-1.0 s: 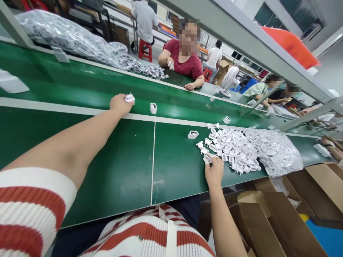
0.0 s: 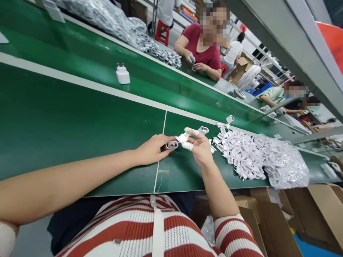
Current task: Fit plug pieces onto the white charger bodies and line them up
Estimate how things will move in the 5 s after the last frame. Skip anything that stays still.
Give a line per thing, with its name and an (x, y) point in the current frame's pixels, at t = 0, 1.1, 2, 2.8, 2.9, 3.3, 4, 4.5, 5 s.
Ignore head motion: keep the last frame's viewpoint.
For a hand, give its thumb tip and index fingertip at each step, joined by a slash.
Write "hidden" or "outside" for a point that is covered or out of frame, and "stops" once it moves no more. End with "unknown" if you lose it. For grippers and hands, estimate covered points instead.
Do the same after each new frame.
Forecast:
white charger body: (171, 145) (160, 142) (162, 144) (163, 96) (161, 92) (172, 94) stops
white two-pin plug piece: (182, 138) (165, 141) (166, 144) (166, 93) (163, 88) (173, 89) (173, 89) (173, 89) hidden
white charger body: (230, 119) (230, 119) (230, 119) (230, 119) (230, 119) (230, 119) (186, 142) (165, 142) (165, 142)
white two-pin plug piece: hidden hidden hidden (207, 147) (208, 146) (212, 143) (201, 142) (171, 141) (170, 141)
left hand: (173, 151)/(178, 139) (172, 147)/(172, 145) (174, 149)/(170, 147) (159, 97)/(152, 92) (156, 94)/(148, 88) (197, 114)/(193, 99) (178, 147)/(183, 138) (174, 147)/(171, 144) (173, 147)/(171, 144)
right hand: (181, 144)/(185, 131) (171, 142)/(170, 139) (178, 146)/(172, 139) (208, 152)/(207, 143) (208, 153)/(208, 143) (209, 145)/(212, 138) (202, 145)/(203, 137) (178, 142)/(169, 134) (177, 142)/(172, 139)

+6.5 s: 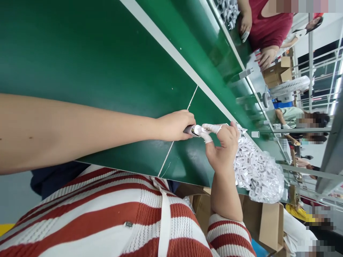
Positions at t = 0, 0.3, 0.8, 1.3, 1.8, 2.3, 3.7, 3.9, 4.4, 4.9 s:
white charger body: (190, 130) (189, 129) (189, 129) (188, 128) (190, 130) (190, 131) (221, 145) (263, 178) (219, 96) (232, 69)
white two-pin plug piece: (197, 130) (192, 129) (193, 129) (192, 127) (196, 130) (197, 133) (240, 141) hidden (229, 97) (246, 65)
left hand: (190, 135)/(190, 132) (190, 135)/(190, 132) (190, 135)/(189, 132) (190, 135)/(189, 133) (191, 134)/(190, 133) (191, 135)/(190, 133) (202, 139)/(200, 129) (208, 149)/(208, 133) (198, 95)/(199, 84) (218, 79)/(224, 46)
right hand: (206, 131)/(203, 127) (204, 132)/(200, 129) (206, 134)/(201, 131) (207, 134)/(200, 131) (204, 135)/(200, 132) (205, 134)/(200, 129) (204, 145)/(225, 131) (218, 160)/(231, 155) (216, 158)/(224, 152) (227, 163)/(226, 157)

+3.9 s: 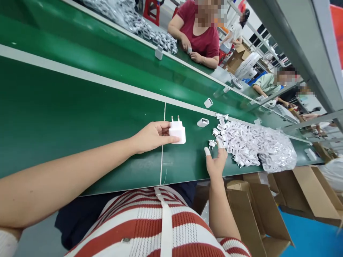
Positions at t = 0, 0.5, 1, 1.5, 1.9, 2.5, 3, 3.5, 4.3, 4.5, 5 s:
white charger body: (177, 135) (170, 102) (164, 84) (164, 84) (164, 84) (164, 84) hidden hidden hidden hidden hidden
white two-pin plug piece: (176, 124) (173, 100) (167, 79) (167, 79) (167, 79) (167, 79) hidden hidden hidden hidden hidden
white charger body: (208, 103) (208, 103) (208, 103) (205, 104) (192, 135) (175, 132) (170, 131) (166, 132) (171, 86) (167, 82) (167, 82)
white two-pin plug piece: (212, 144) (209, 146) (216, 148) (222, 149) (211, 137) (179, 128) (171, 128) (168, 130) (171, 83) (165, 77) (169, 77)
white two-pin plug piece: hidden hidden hidden hidden hidden hidden hidden hidden (213, 134) (212, 135) (217, 128)
left hand: (180, 141)/(181, 130) (165, 108)/(163, 99) (175, 89)/(166, 68) (192, 106)/(188, 98) (178, 141)/(180, 130) (179, 139)/(177, 133) (177, 138)/(176, 134) (177, 138)/(175, 134) (166, 87)/(156, 80) (162, 83)/(147, 74) (200, 124)/(197, 123)
right hand: (207, 148)/(216, 139) (207, 148)/(211, 140) (218, 147)/(216, 143) (219, 147)/(219, 144) (205, 138)/(203, 132) (182, 131)/(182, 125) (180, 131)/(176, 125) (181, 132)/(175, 131) (213, 138)/(210, 130) (213, 137)/(211, 129) (217, 122)/(215, 124)

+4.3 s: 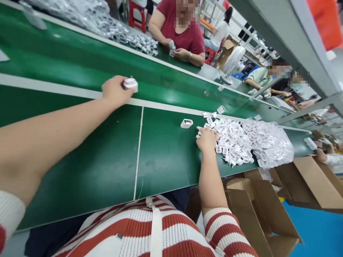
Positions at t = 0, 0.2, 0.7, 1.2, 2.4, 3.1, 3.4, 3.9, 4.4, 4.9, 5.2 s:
white charger body: (130, 86) (130, 82) (115, 80) (115, 80) hidden hidden hidden hidden hidden hidden hidden
white two-pin plug piece: (131, 82) (128, 77) (112, 73) (112, 73) hidden hidden hidden hidden hidden hidden hidden
white charger body: (186, 124) (186, 124) (186, 124) (188, 125) (153, 143) (149, 144) (150, 144) (151, 144) (149, 143) (156, 132) (131, 76)
white two-pin plug piece: (199, 133) (204, 134) (207, 127) (202, 128) (160, 138) (160, 144) (161, 143) (162, 144) (157, 143) (157, 128) (132, 69)
left hand: (138, 89)/(128, 82) (135, 84)/(118, 77) (183, 125)/(181, 124) (189, 128)/(187, 124) (159, 151)/(162, 131) (158, 147)/(160, 143) (158, 147)/(159, 144) (157, 148)/(158, 143) (159, 146)/(160, 143) (160, 135)/(158, 129) (134, 87)/(130, 82)
right hand: (200, 137)/(197, 129) (200, 137)/(197, 128) (199, 121)/(198, 122) (196, 123)/(196, 124) (165, 139)/(165, 132) (161, 142)/(157, 139) (161, 141)/(156, 138) (160, 141)/(155, 139) (164, 143)/(159, 140) (198, 126)/(202, 120) (200, 129)/(199, 128)

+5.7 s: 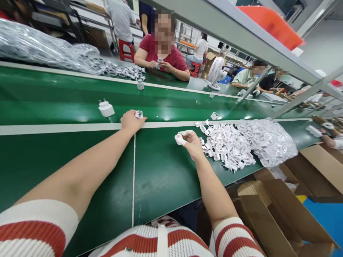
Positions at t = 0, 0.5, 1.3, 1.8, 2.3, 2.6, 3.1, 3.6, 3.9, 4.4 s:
white charger body: (139, 114) (147, 158) (143, 162) (142, 163) (146, 165) (151, 170) (140, 130) (122, 109) (113, 113) (113, 113)
white two-pin plug piece: (180, 139) (161, 149) (135, 159) (131, 162) (141, 167) (151, 174) (141, 127) (120, 105) (109, 107) (109, 107)
white charger body: (214, 116) (214, 116) (214, 116) (214, 116) (214, 116) (214, 116) (214, 116) (214, 116) (214, 116) (161, 140)
white two-pin plug piece: hidden hidden hidden hidden hidden hidden (200, 141) (188, 136) (182, 135) (179, 137)
left hand: (147, 118)/(140, 114) (156, 159)/(157, 146) (157, 163)/(156, 162) (157, 163)/(156, 160) (157, 165)/(156, 162) (156, 166)/(158, 157) (143, 130)/(141, 125) (126, 109)/(111, 102) (173, 120)/(163, 109) (160, 143)/(162, 136)
right hand: (176, 138)/(183, 134) (171, 148)/(169, 142) (153, 157)/(150, 155) (151, 157)/(145, 157) (157, 160)/(149, 157) (152, 161)/(163, 143) (201, 146)/(198, 140) (189, 143)/(185, 132) (183, 139)/(180, 133) (180, 140)/(179, 135)

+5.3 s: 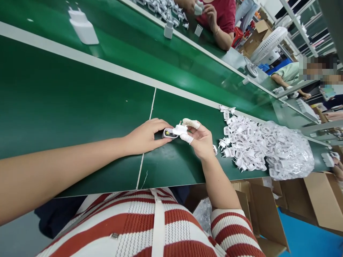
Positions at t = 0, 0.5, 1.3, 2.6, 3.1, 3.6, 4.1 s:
white charger body: (170, 133) (161, 133) (157, 133) (159, 152) (159, 152) (155, 149) (160, 143)
white two-pin plug piece: (180, 129) (169, 133) (168, 132) (176, 144) (176, 149) (171, 150) (176, 144)
left hand: (173, 139)/(175, 132) (171, 139)/(173, 134) (170, 137)/(172, 135) (167, 154)/(178, 135) (164, 157)/(179, 137) (157, 142)/(175, 142) (157, 140)/(175, 135)
right hand: (180, 137)/(185, 123) (172, 135)/(173, 131) (174, 132)/(174, 130) (173, 149)/(178, 135) (175, 151)/(177, 139) (169, 150)/(173, 142) (171, 148)/(178, 136)

